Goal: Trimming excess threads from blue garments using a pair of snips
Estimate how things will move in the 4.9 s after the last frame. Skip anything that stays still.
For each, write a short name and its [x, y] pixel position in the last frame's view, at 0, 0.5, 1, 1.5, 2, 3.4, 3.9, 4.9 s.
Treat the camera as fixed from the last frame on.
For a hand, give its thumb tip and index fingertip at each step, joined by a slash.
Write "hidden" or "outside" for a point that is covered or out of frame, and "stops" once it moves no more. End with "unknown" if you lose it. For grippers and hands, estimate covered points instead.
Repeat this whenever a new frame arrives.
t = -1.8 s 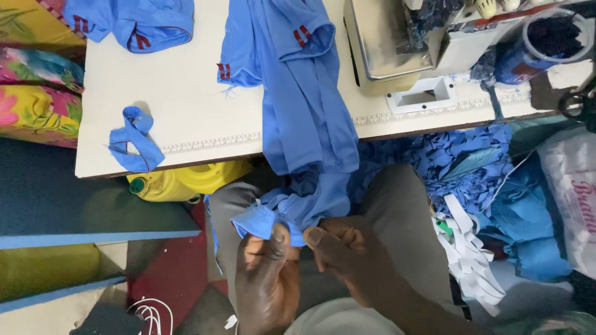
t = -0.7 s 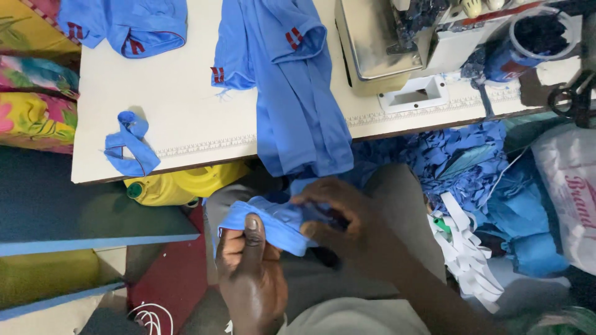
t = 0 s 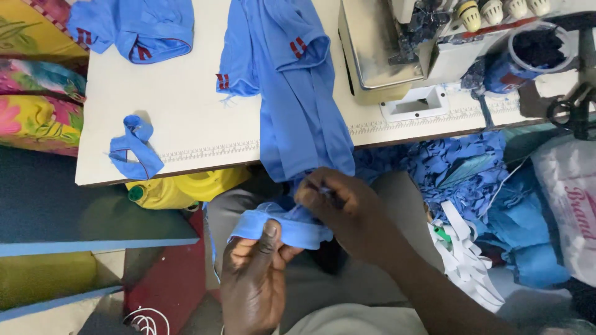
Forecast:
blue garment with red-trimmed band: [284, 219] [271, 216] [273, 217] [275, 215] stops
dark-handled thread snips: [332, 197] [298, 257] [300, 257] [300, 254] [304, 251] [304, 254] [308, 253] [310, 253]
left hand: [272, 227]/[278, 228] [247, 231]/[261, 259] [251, 233]/[264, 256] [252, 231]/[269, 254] [262, 237]/[277, 266] [250, 238]/[263, 245] [256, 243]/[270, 248] [247, 235]/[250, 229]
right hand: [300, 193]/[308, 209] [298, 231]/[304, 283] [297, 231]/[310, 287] [297, 227]/[303, 283] [306, 282]/[309, 232] [303, 229]/[323, 291] [307, 229]/[305, 270] [317, 230]/[289, 266]

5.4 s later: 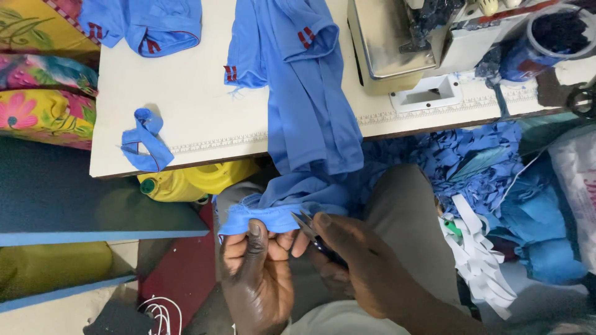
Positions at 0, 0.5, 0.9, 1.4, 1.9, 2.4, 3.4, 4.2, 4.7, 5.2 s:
blue garment with red-trimmed band: [287, 203] [290, 203] [292, 201] [299, 207] [284, 204] [289, 202] [295, 199] stops
dark-handled thread snips: [318, 240] [325, 233] [312, 216] [306, 260] [317, 241] [320, 238] [323, 232] stops
left hand: [253, 225]/[263, 217] [272, 229]/[282, 234] [273, 220]/[290, 219] [302, 226]/[305, 243] [263, 218]/[278, 234] [269, 220]/[279, 233] [284, 220]/[292, 229] [260, 218]/[268, 221] [262, 219]/[272, 221] [265, 220]/[276, 216]
right hand: [321, 214]/[303, 255] [324, 210]/[317, 253] [312, 206]/[315, 243] [306, 248]/[324, 287] [324, 219]/[308, 262] [323, 212]/[321, 260] [320, 206]/[313, 248] [323, 214]/[335, 261] [322, 213]/[311, 251] [322, 212]/[343, 264]

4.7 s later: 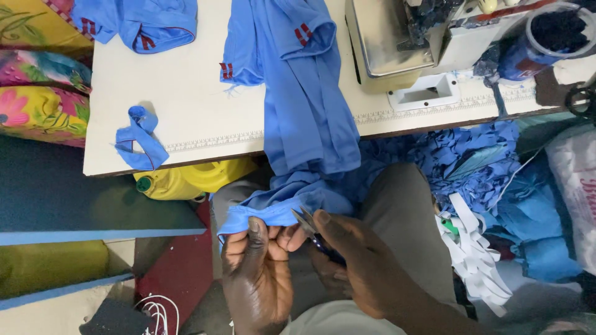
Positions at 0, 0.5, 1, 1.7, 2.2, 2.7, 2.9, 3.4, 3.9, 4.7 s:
dark-handled thread snips: [318, 238] [319, 237] [319, 238] [322, 228] [319, 232] [317, 236] [317, 236] [320, 236] [328, 227] [321, 230]
left hand: [255, 221]/[265, 223] [259, 222]/[270, 218] [259, 219]/[271, 211] [270, 222]/[280, 207] [262, 211]/[270, 220] [254, 218]/[270, 220] [253, 221]/[266, 222] [256, 221]/[270, 225] [264, 221]/[272, 205] [247, 217]/[265, 213]
right hand: [317, 215]/[306, 254] [317, 214]/[337, 267] [318, 213]/[324, 258] [313, 205]/[317, 245] [320, 209]/[308, 245] [323, 211]/[303, 253] [324, 211]/[300, 248] [324, 211]/[319, 250] [318, 206]/[326, 249] [326, 206]/[301, 240]

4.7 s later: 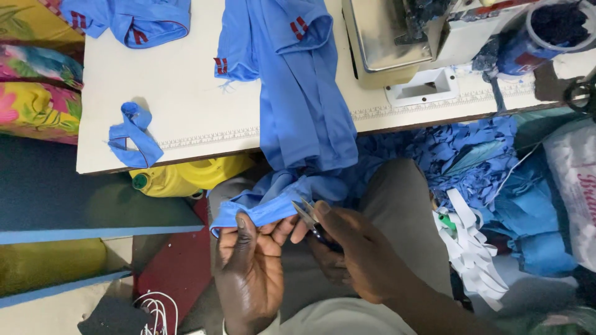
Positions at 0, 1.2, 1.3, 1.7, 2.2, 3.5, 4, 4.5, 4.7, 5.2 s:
dark-handled thread snips: [317, 229] [317, 230] [317, 230] [318, 228] [318, 233] [312, 235] [312, 234] [330, 220] [339, 201] [306, 235]
left hand: [241, 215]/[260, 211] [243, 214]/[264, 211] [246, 214]/[266, 212] [265, 217]/[270, 201] [300, 220]/[294, 234] [265, 218]/[276, 220] [271, 215]/[286, 220] [304, 226]/[285, 194] [268, 217]/[275, 210] [258, 206]/[267, 221]
right hand: [321, 204]/[296, 239] [317, 205]/[310, 243] [318, 204]/[309, 242] [310, 207]/[315, 249] [314, 212]/[315, 254] [316, 208]/[302, 251] [315, 205]/[304, 249] [321, 201]/[326, 241] [342, 191]/[329, 215] [303, 239]/[295, 247]

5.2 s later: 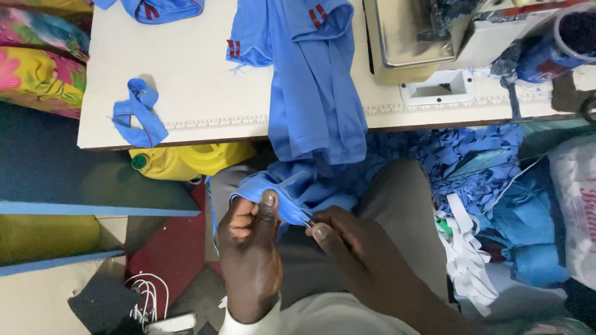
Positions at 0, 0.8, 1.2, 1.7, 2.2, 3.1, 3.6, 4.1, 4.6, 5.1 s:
left hand: [270, 193]/[278, 209] [308, 211]/[297, 209] [317, 216]/[311, 212] [294, 204]/[296, 214] [291, 204]/[295, 207] [292, 204]/[295, 213] [301, 214]/[301, 218] [294, 215]/[301, 215] [281, 204]/[285, 222] [285, 203]/[290, 222]
right hand: [316, 230]/[305, 237] [318, 221]/[323, 246] [317, 207]/[327, 242] [327, 204]/[309, 240] [329, 213]/[303, 240] [328, 212]/[306, 239] [320, 206]/[316, 251] [311, 209]/[320, 252] [321, 210]/[294, 243] [323, 213]/[296, 243]

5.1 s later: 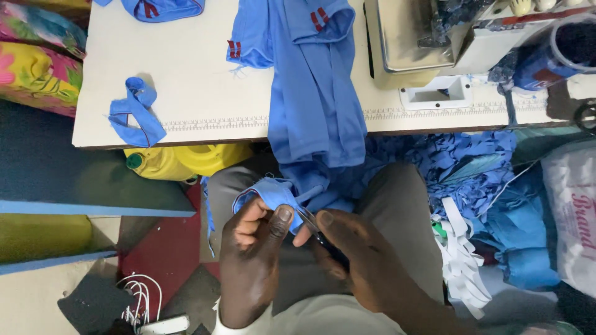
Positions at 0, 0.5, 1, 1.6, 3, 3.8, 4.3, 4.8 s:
dark-handled thread snips: [319, 235] [326, 231] [324, 220] [320, 227] [317, 229] [321, 239] [315, 241] [318, 244]
left hand: [288, 205]/[292, 224] [302, 209]/[309, 235] [289, 213]/[301, 220] [285, 203]/[293, 214] [279, 205]/[288, 213] [296, 222]/[298, 222] [275, 214]/[282, 220] [278, 216]/[287, 224]
right hand: [326, 215]/[298, 245] [321, 207]/[318, 246] [321, 196]/[320, 234] [322, 207]/[292, 233] [320, 207]/[293, 240] [310, 215]/[319, 255] [309, 217]/[307, 259] [314, 219]/[302, 262]

